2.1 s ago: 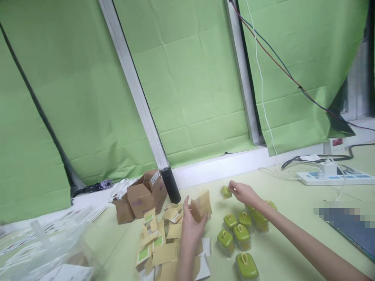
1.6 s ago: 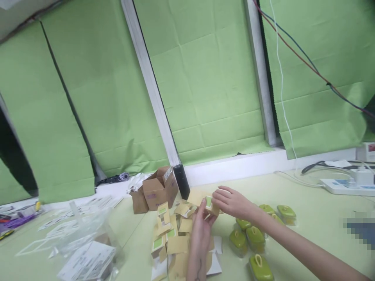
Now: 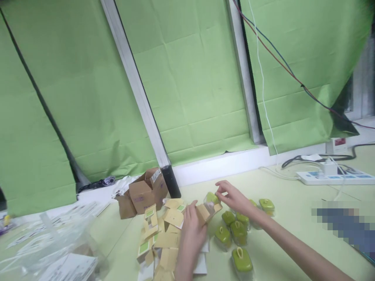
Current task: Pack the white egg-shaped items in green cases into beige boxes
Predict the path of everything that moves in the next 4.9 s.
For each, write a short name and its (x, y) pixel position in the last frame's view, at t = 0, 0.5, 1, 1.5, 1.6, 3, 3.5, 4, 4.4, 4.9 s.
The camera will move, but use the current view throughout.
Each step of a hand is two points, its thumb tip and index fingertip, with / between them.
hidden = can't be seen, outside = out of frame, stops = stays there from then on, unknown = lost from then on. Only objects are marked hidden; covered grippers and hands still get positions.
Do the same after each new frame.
beige carton with green label: (207, 212) (201, 208) (199, 192) (176, 204) stops
large green case with loop: (242, 260) (242, 260) (242, 260) (242, 261) (242, 263) (254, 265) stops
large green case with loop: (223, 237) (223, 237) (223, 237) (223, 237) (223, 237) (222, 225) (223, 234) stops
small green case with loop: (229, 219) (229, 219) (229, 219) (229, 219) (229, 219) hidden (222, 206) (226, 212) stops
small green case with loop: (212, 199) (216, 201) (220, 204) (225, 206) (225, 206) hidden hidden (218, 197) hidden hidden
small green case with loop: hidden hidden hidden (238, 203) (238, 203) hidden hidden hidden (224, 206) hidden
clear plastic case base: hidden hidden (244, 272) (243, 272) (243, 274) (227, 270) stops
left hand: (204, 224)/(199, 204) (198, 203)/(199, 203) (203, 187)/(191, 187) outside/(230, 224) outside/(230, 231) (217, 204)/(216, 200) (223, 208)/(223, 205) (220, 207)/(219, 204) (233, 228)/(228, 217) (232, 207)/(228, 199)
right hand: (217, 193)/(216, 197) (217, 211)/(202, 203) (229, 210)/(219, 209) (241, 254)/(242, 259) (240, 254)/(241, 259) (220, 215)/(222, 220) (218, 199)/(216, 194) (217, 197)/(215, 192) (225, 212)/(225, 209) unknown

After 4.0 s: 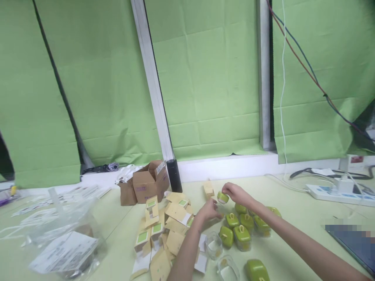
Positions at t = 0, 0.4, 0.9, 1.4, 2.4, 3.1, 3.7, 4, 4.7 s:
large green case with loop: (242, 237) (242, 237) (242, 237) (242, 237) (245, 232) (273, 254) stops
small green case with loop: (223, 197) hidden hidden hidden (245, 198) stops
small green case with loop: hidden (229, 208) hidden hidden (256, 202) stops
left hand: (223, 207)/(222, 204) (236, 230)/(231, 219) (237, 209)/(232, 201) (244, 205)/(241, 200) (254, 255)/(249, 227) (256, 230)/(247, 215) (271, 230)/(259, 217) (275, 236)/(260, 215) (263, 222)/(253, 206)
right hand: (221, 197)/(220, 191) (229, 213)/(228, 211) unknown

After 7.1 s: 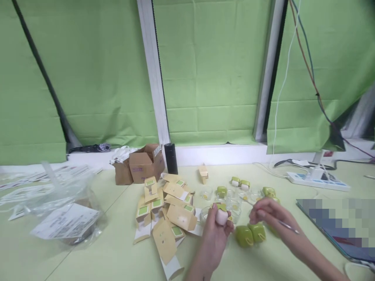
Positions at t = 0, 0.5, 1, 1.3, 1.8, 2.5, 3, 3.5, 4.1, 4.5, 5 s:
large green case with loop: (219, 212) (223, 218) (223, 218) (225, 219) (229, 219) (227, 217) (223, 225) (228, 212) (230, 225) (225, 215) (233, 217)
red-handled screwdriver: (281, 223) (259, 239) (248, 220) (241, 221) hidden hidden (243, 217) (243, 207) (242, 224) (250, 215) (246, 217)
white egg-shaped item: (221, 218) (227, 222) (228, 222) (231, 224) (237, 225) (234, 223) hidden hidden hidden hidden hidden
left hand: (216, 205)/(221, 210) (222, 210)/(227, 214) (225, 211)/(228, 217) (228, 213)/(229, 220) (237, 217)/(236, 228) (241, 227)/(234, 218) (227, 231)/(221, 214) (233, 217)/(225, 204) (229, 236)/(231, 217) (228, 223)/(223, 210) (236, 227)/(223, 223)
right hand: (260, 212)/(256, 214) (249, 232)/(241, 234) (249, 223)/(247, 228) (246, 228)/(237, 226) (251, 232)/(235, 210) (250, 233)/(233, 215) (248, 224)/(238, 218) (235, 209)/(228, 205) (235, 220)/(238, 230) (236, 213)/(237, 222) (227, 219)/(226, 226)

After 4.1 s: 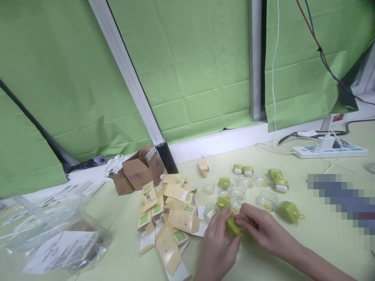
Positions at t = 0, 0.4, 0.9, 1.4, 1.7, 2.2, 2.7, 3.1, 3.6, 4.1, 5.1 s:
large green case with loop: (251, 230) (251, 230) (252, 229) (253, 229) (253, 228) (226, 206) (225, 212) (226, 211) (205, 202) (211, 208) (233, 208)
large green case with loop: (233, 226) (225, 218) (233, 221) (212, 258) (215, 249) (213, 249) stops
red-handled screwdriver: (247, 222) (255, 211) (250, 214) (251, 205) (252, 200) (253, 192) (247, 197) (242, 202) (237, 207) (239, 210) (244, 206)
left hand: (235, 236)/(234, 215) (231, 224)/(225, 209) (239, 230)/(225, 225) (212, 259)/(211, 238) (219, 244)/(220, 222) (230, 205)/(228, 199) (229, 209)/(227, 210) (232, 213)/(229, 214) (220, 202)/(208, 196) (217, 204)/(211, 195) (239, 215)/(229, 203)
right hand: (239, 219)/(244, 229) (238, 212)/(241, 221) (229, 221)/(230, 226) (235, 234)/(223, 225) (260, 235)/(248, 225) (250, 195)/(247, 205) (244, 216)/(232, 206) (255, 219)/(230, 205) (238, 212)/(229, 204) (236, 212)/(231, 214) (235, 215)/(242, 217)

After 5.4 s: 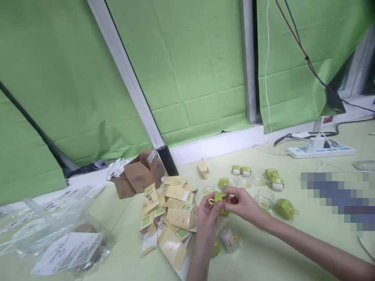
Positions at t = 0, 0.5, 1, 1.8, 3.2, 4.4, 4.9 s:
large green case with loop: (220, 200) (215, 197) (219, 201) (250, 231) (244, 224) stops
large green case with loop: (265, 214) (265, 214) (265, 214) (265, 214) (231, 200) (227, 199) (224, 197)
red-handled screwdriver: (232, 198) (233, 196) (232, 202) (263, 186) hidden (248, 198) (256, 194)
white egg-shaped item: hidden hidden hidden hidden (237, 210) (235, 203) (246, 194)
left hand: (221, 202)/(218, 194) (218, 200)/(212, 193) (220, 204)/(212, 191) (273, 243)/(262, 215) (237, 201)/(233, 199) (232, 193)/(227, 192) (217, 190)/(221, 189)
right hand: (222, 204)/(228, 207) (220, 201)/(225, 207) (222, 203)/(223, 207) (255, 189)/(254, 195) (258, 207)/(235, 196) (241, 203)/(237, 196) (243, 197)/(240, 192)

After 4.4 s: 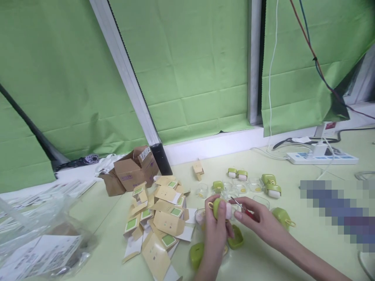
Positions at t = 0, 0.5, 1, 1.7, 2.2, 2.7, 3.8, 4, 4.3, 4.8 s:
large green case with loop: (219, 208) (215, 207) (221, 203) (235, 207) (261, 246) (252, 258) stops
medium green case with loop: (215, 214) (215, 214) (215, 214) (215, 214) (215, 214) (219, 207) (227, 205) (226, 210) stops
red-handled screwdriver: (242, 207) (251, 203) (248, 203) (248, 208) (236, 202) (254, 192) (244, 211) (237, 200) (234, 206) hidden
white egg-shaped item: (228, 211) (240, 202) hidden hidden (230, 207) (230, 207) hidden hidden hidden hidden
left hand: (224, 202)/(220, 198) (209, 198)/(213, 196) (222, 201)/(215, 192) (242, 214)/(227, 192) (273, 268)/(266, 238) (218, 209)/(220, 203) (230, 202)/(229, 203) (221, 197)/(226, 204) (213, 195)/(225, 205) (229, 207)/(226, 207)
right hand: (234, 213)/(230, 203) (236, 206)/(234, 199) (233, 204)/(232, 207) (237, 215)/(239, 216) (233, 203)/(234, 208) (246, 189)/(241, 192) (234, 217)/(230, 201) (240, 205)/(238, 208) (242, 211)/(237, 213) (253, 211)/(230, 203)

